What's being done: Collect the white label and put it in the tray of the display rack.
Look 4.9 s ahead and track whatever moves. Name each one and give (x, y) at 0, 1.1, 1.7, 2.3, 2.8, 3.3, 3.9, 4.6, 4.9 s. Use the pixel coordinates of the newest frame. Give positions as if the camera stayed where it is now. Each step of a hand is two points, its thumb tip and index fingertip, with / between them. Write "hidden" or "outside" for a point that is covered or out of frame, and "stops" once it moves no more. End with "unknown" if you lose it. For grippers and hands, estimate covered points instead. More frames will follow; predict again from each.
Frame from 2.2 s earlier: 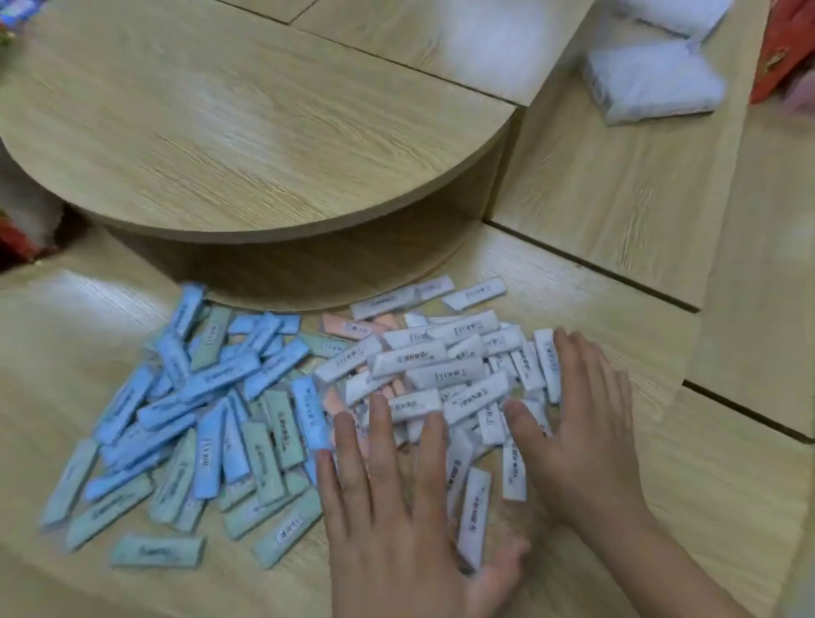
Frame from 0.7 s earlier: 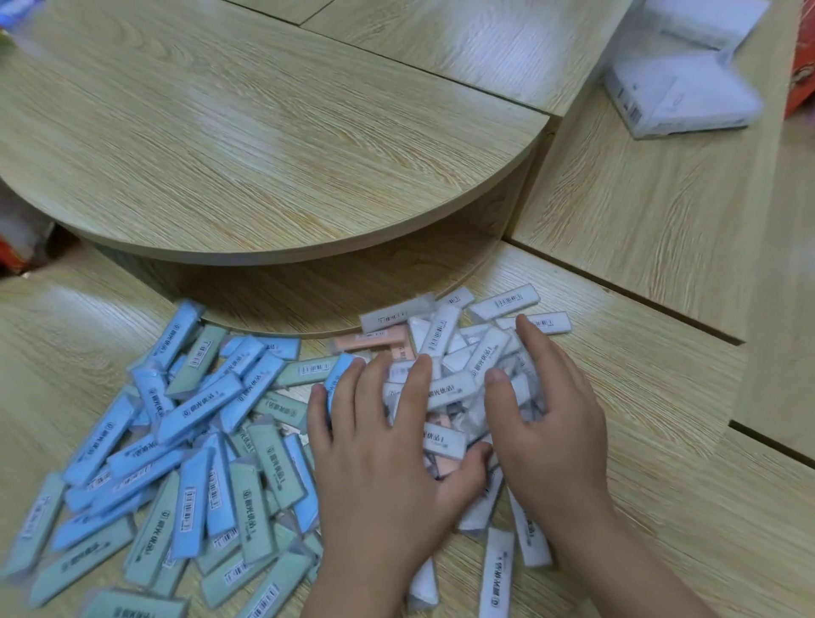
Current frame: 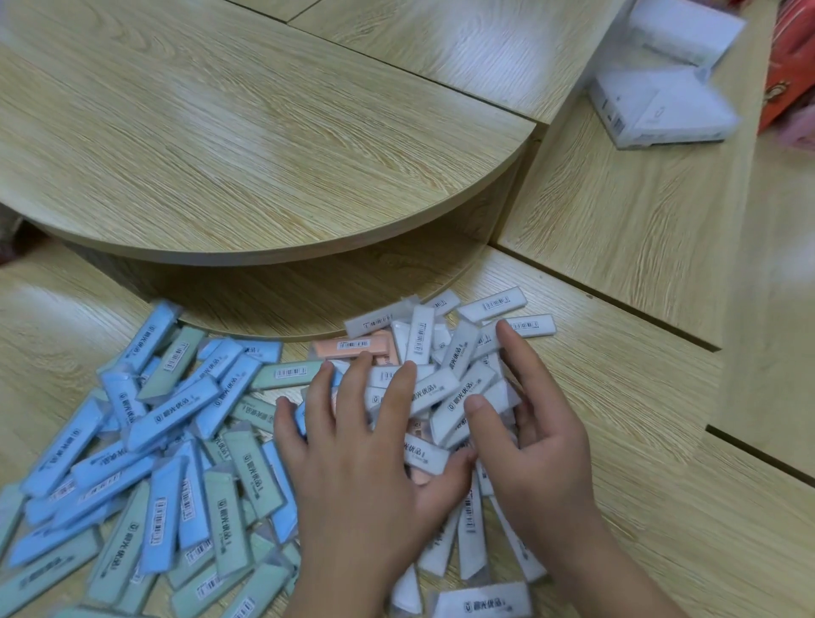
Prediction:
bunch of mostly white labeled erasers: (439, 395) (427, 401) (416, 382) (442, 376) (443, 364) (487, 376) outside outside outside
left hand: (462, 449)/(407, 381) (451, 453)/(400, 361) (441, 412)/(408, 339) (461, 400)/(443, 331) (459, 377)/(446, 318) (510, 399)/(491, 324) outside outside outside
right hand: (469, 402)/(498, 329) (422, 430)/(450, 334) (425, 394)/(421, 327) (464, 368)/(438, 342) (464, 356)/(441, 326) (513, 375)/(487, 340) outside outside outside

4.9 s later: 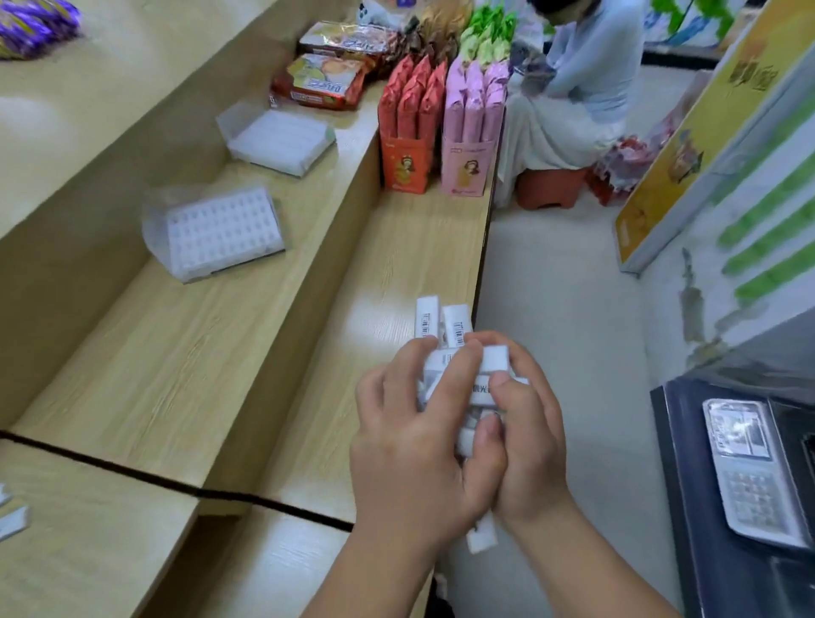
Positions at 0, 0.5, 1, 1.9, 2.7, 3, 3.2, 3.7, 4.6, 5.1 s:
bunch of mostly white labeled erasers: (461, 380) (400, 179) (272, 178) (157, 198) (160, 222) (160, 225) (161, 231) (160, 221) stops
white labeled eraser: hidden hidden hidden hidden hidden hidden hidden (202, 263) (231, 146) (240, 158)
white labeled eraser: hidden hidden hidden hidden hidden hidden hidden hidden (197, 250) (196, 182)
left hand: (492, 410)/(483, 353) (428, 213)/(412, 181) (300, 208)/(279, 200) (190, 220)/(163, 210) (193, 258)/(163, 272) (197, 257)/(152, 265) (195, 261)/(141, 261) (194, 303)/(160, 328) (199, 230)/(181, 219) (184, 164)/(191, 161)
right hand: (487, 379)/(457, 355) (419, 192)/(399, 180) (292, 210)/(266, 206) (177, 207)/(157, 212) (183, 241)/(134, 212) (186, 246)/(136, 220) (194, 240)/(153, 240) (221, 266)/(213, 256) (234, 142)/(227, 143) (242, 158)/(231, 150)

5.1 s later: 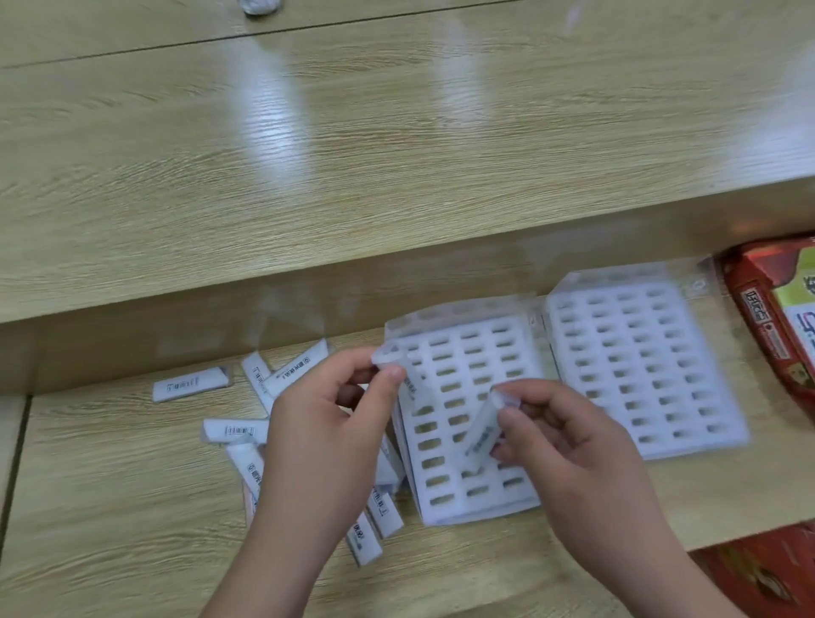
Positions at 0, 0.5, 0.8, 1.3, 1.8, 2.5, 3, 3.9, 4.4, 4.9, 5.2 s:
white labeled eraser: (486, 427) (421, 330) (416, 326) (411, 322) (411, 321) (400, 331) stops
white labeled eraser: (401, 373) (391, 347) (395, 337) (402, 338) (401, 332) (408, 352) stops
white labeled eraser: hidden hidden hidden hidden hidden hidden (346, 521) (347, 513) (346, 492) (433, 353) (427, 352)
white labeled eraser: (250, 469) (250, 469) (250, 469) (250, 469) (250, 469) (250, 469) (250, 469) (225, 497) (263, 481) (396, 373) (415, 376)
left hand: (400, 364)/(411, 373) (396, 351)/(399, 341) (400, 343)/(406, 325) (406, 348)/(417, 335) (403, 339)/(409, 324) (411, 360)/(409, 340) (288, 496)/(243, 477) (226, 463)/(231, 473) (264, 460)/(262, 444) (401, 382)/(408, 370) (417, 382)/(424, 372)
right hand: (499, 414)/(493, 402) (435, 327)/(430, 308) (428, 325)/(417, 308) (428, 322)/(419, 313) (431, 324)/(423, 313) (441, 332)/(410, 317) (332, 566)/(347, 517) (343, 534)/(366, 520) (335, 514)/(342, 473) (438, 355)/(433, 339) (438, 350)/(425, 330)

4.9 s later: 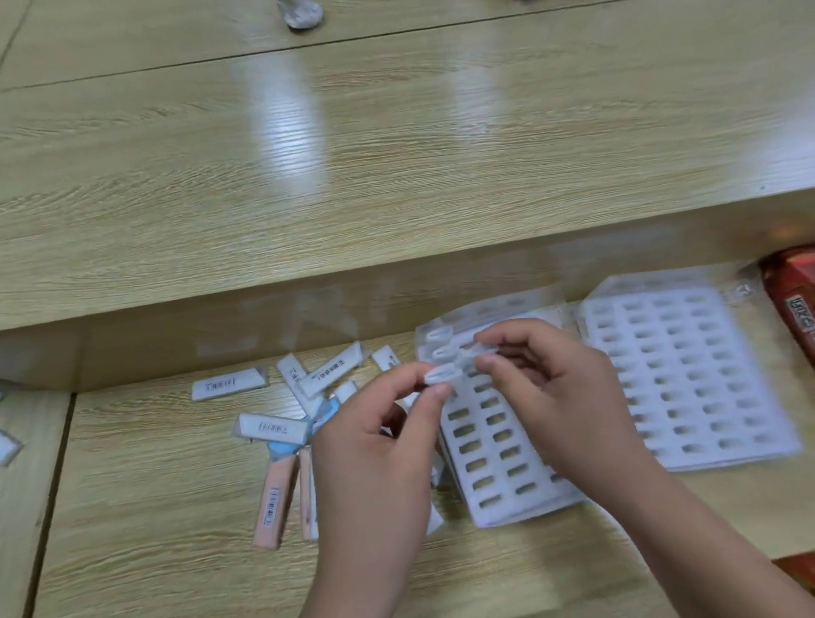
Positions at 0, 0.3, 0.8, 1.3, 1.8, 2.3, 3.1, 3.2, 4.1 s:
white labeled eraser: (474, 356) (466, 356) (450, 370) (443, 364) stops
white labeled eraser: (442, 375) (456, 378) (457, 389) (447, 382) stops
white labeled eraser: (354, 433) (354, 433) (354, 433) (354, 433) (337, 442) (501, 431) (478, 397) (468, 403) (437, 400)
white labeled eraser: hidden hidden hidden (311, 503) (287, 482) (311, 486) (483, 426) (479, 429) (437, 420)
white labeled eraser: hidden hidden hidden hidden hidden hidden (346, 469) (346, 469) (319, 470)
left hand: (445, 384)/(454, 371) (458, 384)/(466, 374) (454, 399)/(452, 383) (320, 455)/(297, 426) (328, 479)/(309, 470) (343, 483)/(338, 473) (474, 433)/(480, 414) (470, 439)/(465, 421) (344, 492)/(331, 455)
right hand: (478, 358)/(476, 341) (477, 353)/(464, 333) (494, 372)/(463, 364) (377, 490)/(367, 453) (363, 473)/(346, 449) (503, 445)/(503, 419) (483, 405)/(470, 385) (477, 411)/(465, 379) (355, 509)/(340, 492)

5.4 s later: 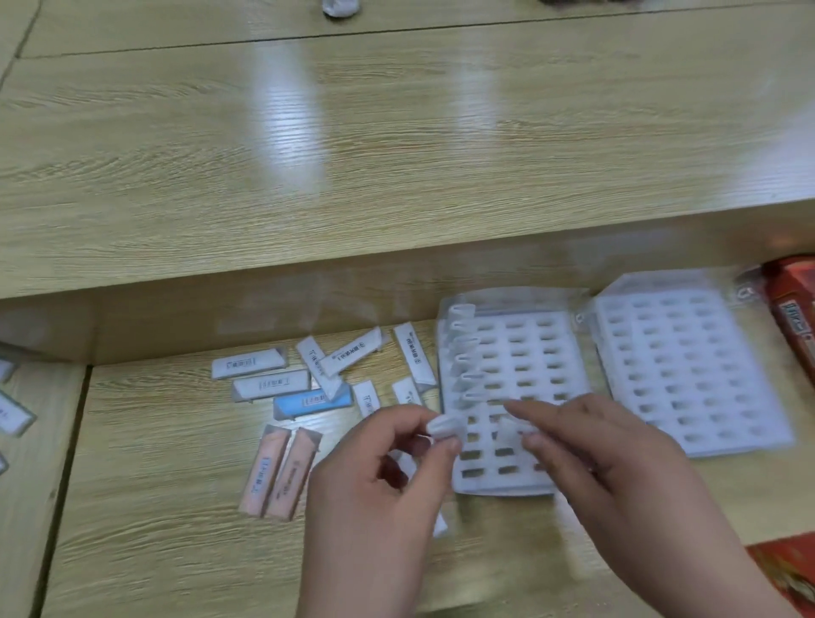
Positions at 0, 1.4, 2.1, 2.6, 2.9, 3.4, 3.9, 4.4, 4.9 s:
white labeled eraser: (513, 431) (477, 413) (508, 411) stops
white labeled eraser: (446, 428) (480, 435) (515, 430) stops
white labeled eraser: hidden hidden (415, 388) (411, 415) (547, 460) (562, 433) (535, 439) (530, 443) (528, 449)
white labeled eraser: (368, 400) (368, 400) (368, 400) (360, 431) (416, 445) (529, 468) (542, 458) (535, 460) (535, 468)
left hand: (461, 447)/(458, 424) (479, 441)/(476, 427) (387, 420)/(354, 422) (363, 438)/(353, 449) (408, 458)/(407, 428) (540, 477)/(540, 454) (545, 468)/(543, 445) (514, 474)/(525, 456) (430, 492)/(377, 450)
right hand: (514, 440)/(496, 408) (519, 428)/(487, 404) (405, 467)/(408, 408) (418, 439)/(413, 405) (583, 465)/(570, 423) (585, 434)/(584, 416) (554, 441)/(537, 426) (553, 444)/(538, 431) (431, 507)/(415, 447)

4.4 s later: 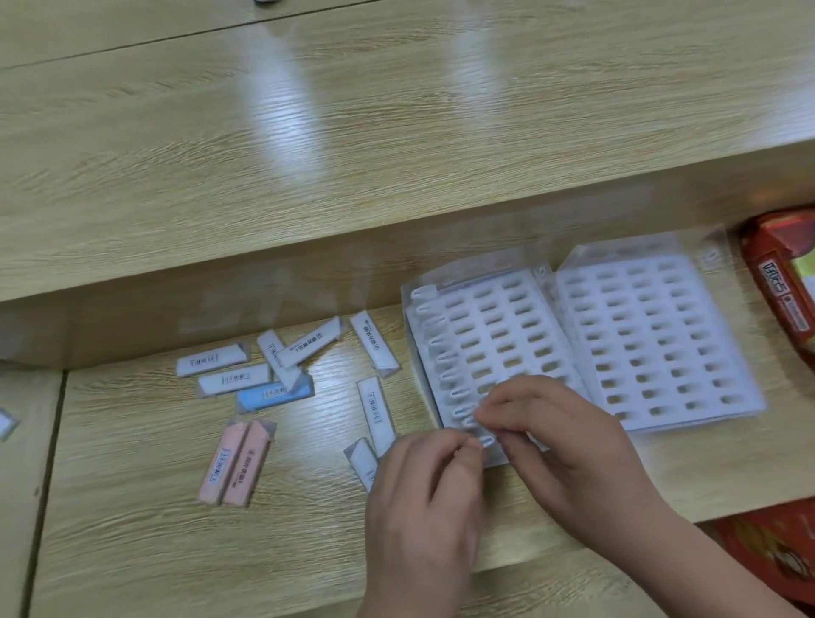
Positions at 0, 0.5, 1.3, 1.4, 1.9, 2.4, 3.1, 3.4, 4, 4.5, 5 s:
white labeled eraser: (474, 424) (415, 445) stops
white labeled eraser: (377, 414) (377, 414) (373, 451) (398, 457) (499, 292) (480, 289) (465, 281) (451, 288) (429, 298) stops
white labeled eraser: (364, 464) (364, 464) (323, 475) (332, 457) (452, 302) (467, 302) (455, 295) (453, 313) stops
white labeled eraser: (311, 342) (311, 342) (311, 342) (311, 342) (311, 342) (311, 342) (311, 342) (311, 342) (299, 351) (301, 360) (462, 341)
left hand: (467, 455)/(470, 437) (379, 476)/(334, 438) (326, 454)/(319, 446) (329, 442)/(312, 435) (463, 311)/(469, 290) (459, 306)/(461, 289) (463, 321)/(459, 300) (469, 353)/(447, 297) (293, 359)/(260, 350) (262, 373)/(253, 374) (281, 349)/(290, 329)
right hand: (498, 424)/(478, 412) (368, 491)/(355, 434) (361, 477)/(363, 467) (390, 491)/(387, 472) (540, 289)/(523, 272) (502, 292)/(498, 280) (478, 279)/(462, 269) (481, 309)/(456, 279) (325, 368)/(295, 349) (322, 388)/(307, 374) (489, 338)/(447, 316)

